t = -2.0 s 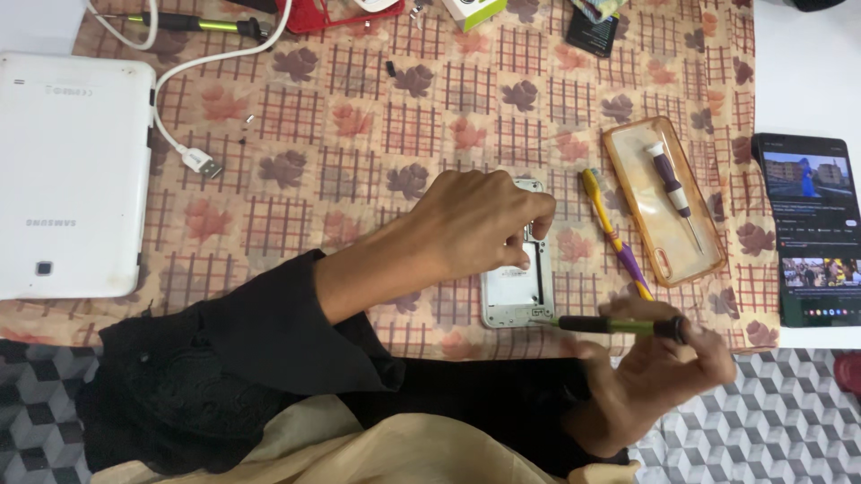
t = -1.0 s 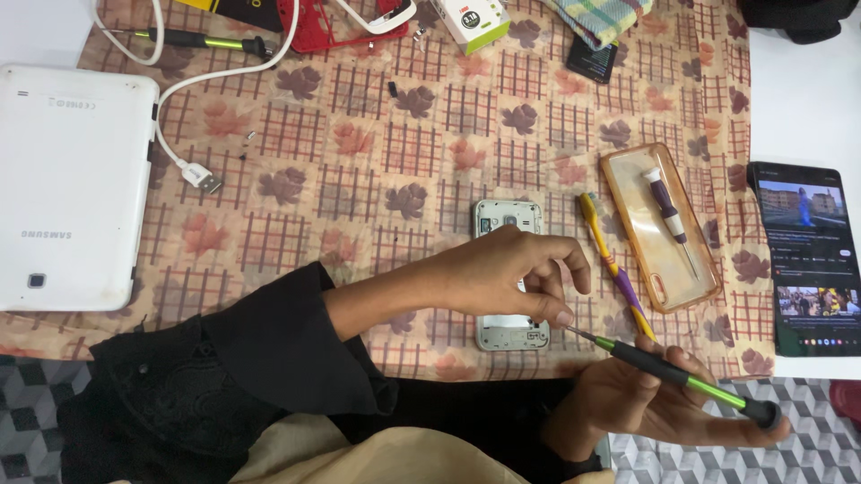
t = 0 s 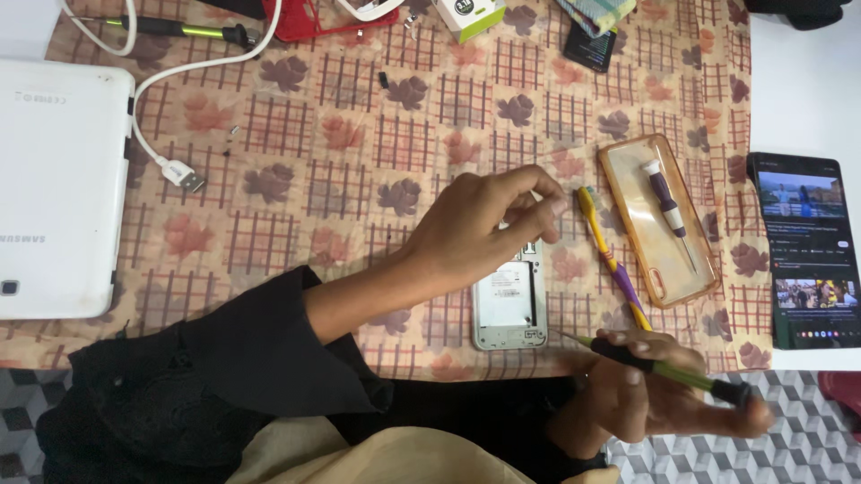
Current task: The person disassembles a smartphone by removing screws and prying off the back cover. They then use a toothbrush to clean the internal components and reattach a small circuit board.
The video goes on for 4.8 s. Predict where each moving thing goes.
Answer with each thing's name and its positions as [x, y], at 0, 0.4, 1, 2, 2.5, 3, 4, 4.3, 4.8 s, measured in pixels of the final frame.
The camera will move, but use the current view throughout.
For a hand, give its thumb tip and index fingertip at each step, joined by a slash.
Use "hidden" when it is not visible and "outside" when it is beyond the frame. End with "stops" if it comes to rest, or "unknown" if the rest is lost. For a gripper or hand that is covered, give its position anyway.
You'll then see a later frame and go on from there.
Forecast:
black and green precision screwdriver: [659, 367] [646, 369] [626, 348] [632, 357] [642, 334] [638, 333] [632, 344] [637, 345] [694, 362]
left hand: [556, 211]/[551, 212] [561, 198]/[561, 194] [388, 205]/[387, 205] [418, 242]/[423, 225] [514, 226]/[542, 225] [525, 244]/[538, 263] [513, 255]/[543, 264] [533, 274]/[560, 270] [544, 283]/[592, 276]
right hand: [636, 362]/[753, 406] [628, 362]/[732, 400] [623, 357]/[698, 351] [611, 334]/[711, 363] [617, 342]/[722, 338] [614, 333]/[712, 341] [599, 334]/[709, 350] [599, 348]/[711, 358] [671, 355]/[808, 431]

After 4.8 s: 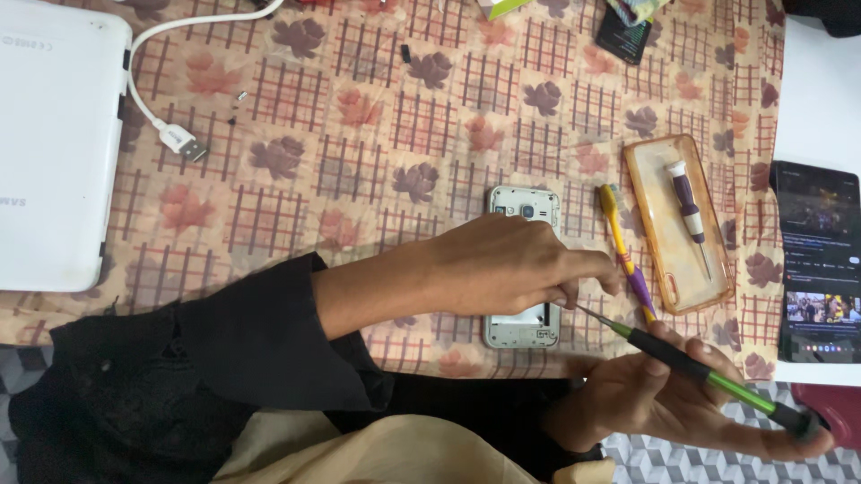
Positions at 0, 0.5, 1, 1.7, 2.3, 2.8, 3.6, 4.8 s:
black and green precision screwdriver: [696, 370] [692, 381] [689, 386] [685, 380] [598, 364] [572, 354] [577, 378] [577, 380]
left hand: [555, 282]/[605, 279] [562, 309]/[610, 282] [565, 313]/[614, 290] [586, 331]/[612, 261] [612, 247]/[600, 225] [605, 223]/[581, 207] [595, 217]/[571, 184] [587, 222]/[562, 189]
right hand: [674, 361]/[802, 443] [667, 364]/[805, 457] [656, 364]/[784, 457] [657, 362]/[792, 432] [690, 381]/[589, 347] [561, 363]/[636, 347] [550, 383]/[645, 388] [549, 396]/[653, 408]

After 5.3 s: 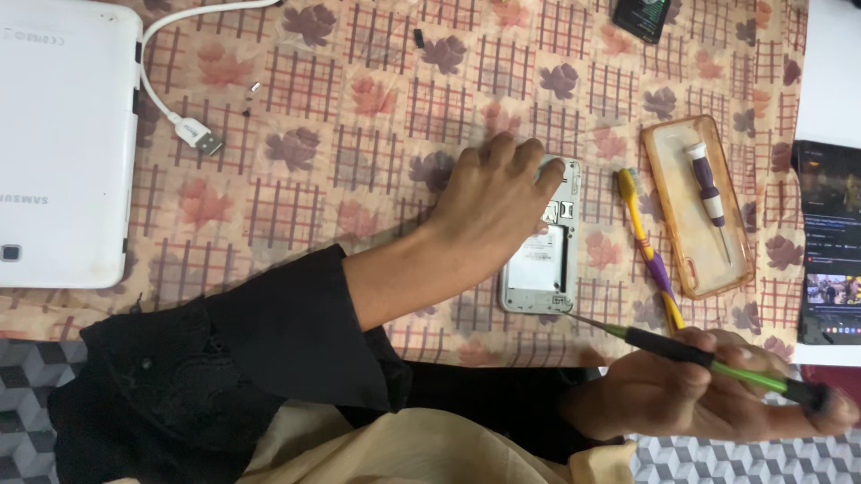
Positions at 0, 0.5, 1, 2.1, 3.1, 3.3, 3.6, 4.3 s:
black and green precision screwdriver: [700, 358] [649, 344] [656, 344] [648, 322] [652, 319] [646, 319] [652, 310] [652, 313]
left hand: [529, 231]/[547, 162] [521, 224]/[546, 153] [501, 221]/[546, 151] [545, 300]/[569, 179] [538, 307]/[564, 182] [543, 304]/[567, 178] [538, 307]/[562, 182] [534, 304]/[561, 184]
right hand: [703, 357]/[827, 409] [641, 338]/[736, 380] [654, 337]/[747, 386] [649, 332]/[730, 337] [641, 327]/[736, 339] [627, 327]/[727, 340] [617, 323]/[729, 319] [622, 318]/[729, 320]

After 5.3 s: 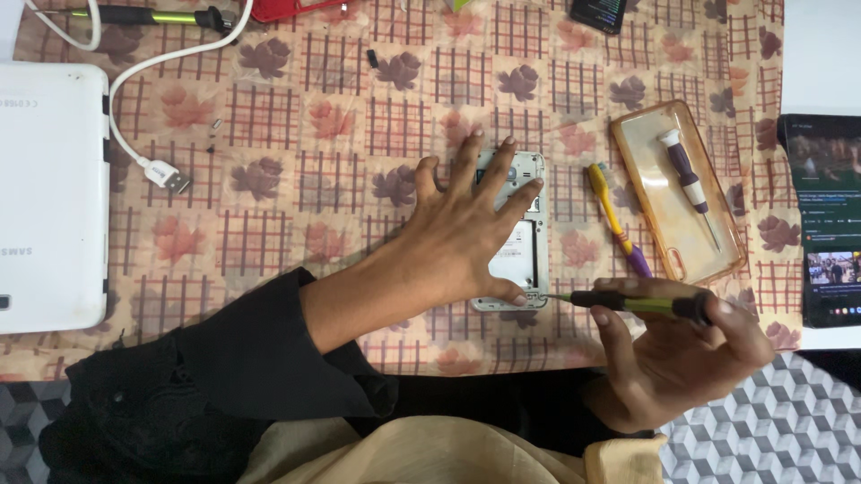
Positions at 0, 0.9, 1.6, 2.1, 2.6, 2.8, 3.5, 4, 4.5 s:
black and green precision screwdriver: [627, 302] [609, 326] [612, 325] [601, 321] [602, 318] [599, 320] [607, 326] stops
left hand: [521, 307]/[534, 184] [506, 293]/[538, 208] [506, 293]/[539, 205] [506, 294]/[542, 205] [509, 292]/[538, 208] [509, 295]/[543, 204] [504, 295]/[541, 204] [510, 293]/[540, 205] [511, 296]/[542, 205]
right hand: [600, 308]/[713, 304] [582, 328]/[690, 335] [617, 329]/[690, 331] [586, 337]/[675, 331] [588, 336]/[672, 330] [588, 332]/[683, 329] [606, 331]/[681, 327] [615, 341]/[689, 336] [593, 333]/[699, 340]

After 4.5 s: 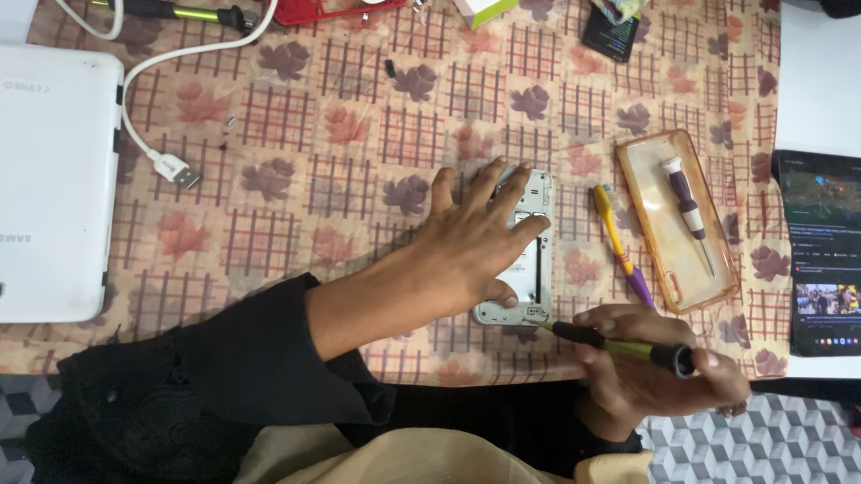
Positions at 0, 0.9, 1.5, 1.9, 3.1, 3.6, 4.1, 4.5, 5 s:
black and green precision screwdriver: [609, 343] [612, 345] [708, 392] [733, 404] [734, 403] [727, 385] [728, 387] [717, 395] [708, 384]
left hand: [511, 306]/[545, 219] [506, 301]/[541, 230] [518, 313]/[510, 306] [523, 325]/[503, 319] [525, 299]/[519, 294] [462, 227]/[461, 227] [491, 280]/[496, 285] [512, 289]/[507, 293] [427, 213]/[436, 220]
right hand: [590, 346]/[695, 357] [679, 374]/[610, 341] [698, 397]/[732, 387] [715, 413]/[752, 408] [739, 413]/[818, 437] [741, 395]/[752, 387] [739, 394]/[786, 393] [734, 405]/[783, 405] [716, 389]/[737, 388]

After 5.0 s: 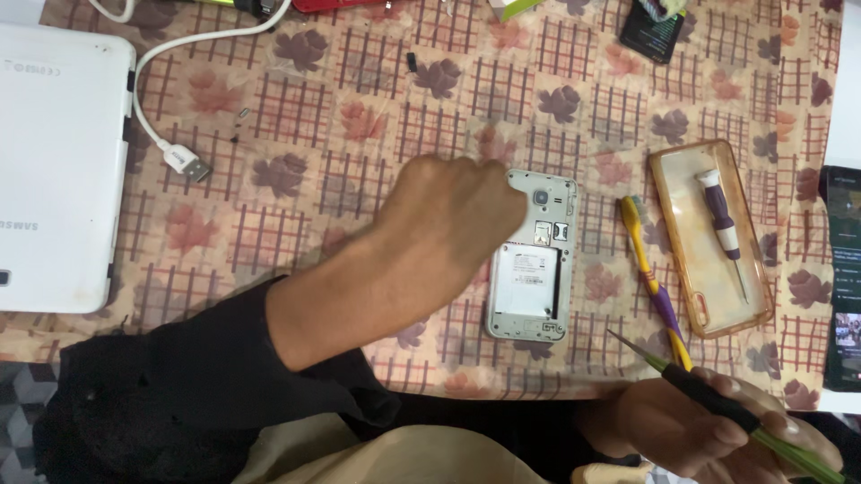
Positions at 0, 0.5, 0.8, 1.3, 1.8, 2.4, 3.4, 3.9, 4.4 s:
black and green precision screwdriver: [737, 414] [753, 423] [755, 425] [754, 423] [764, 424] [763, 415] [757, 410] [763, 405] [762, 404]
left hand: [447, 213]/[455, 221] [544, 319]/[533, 327] [557, 333]/[528, 327] [580, 371]/[529, 327] [561, 320]/[533, 328] [559, 307]/[554, 311] [549, 294]/[544, 298] [570, 307]/[574, 297] [469, 216]/[457, 219]
right hand: [745, 421]/[769, 421] [773, 426]/[815, 423] [769, 426]/[849, 464] [766, 428]/outside [771, 430]/outside [772, 426]/outside [771, 422]/outside [774, 414]/outside [779, 425]/[790, 398]

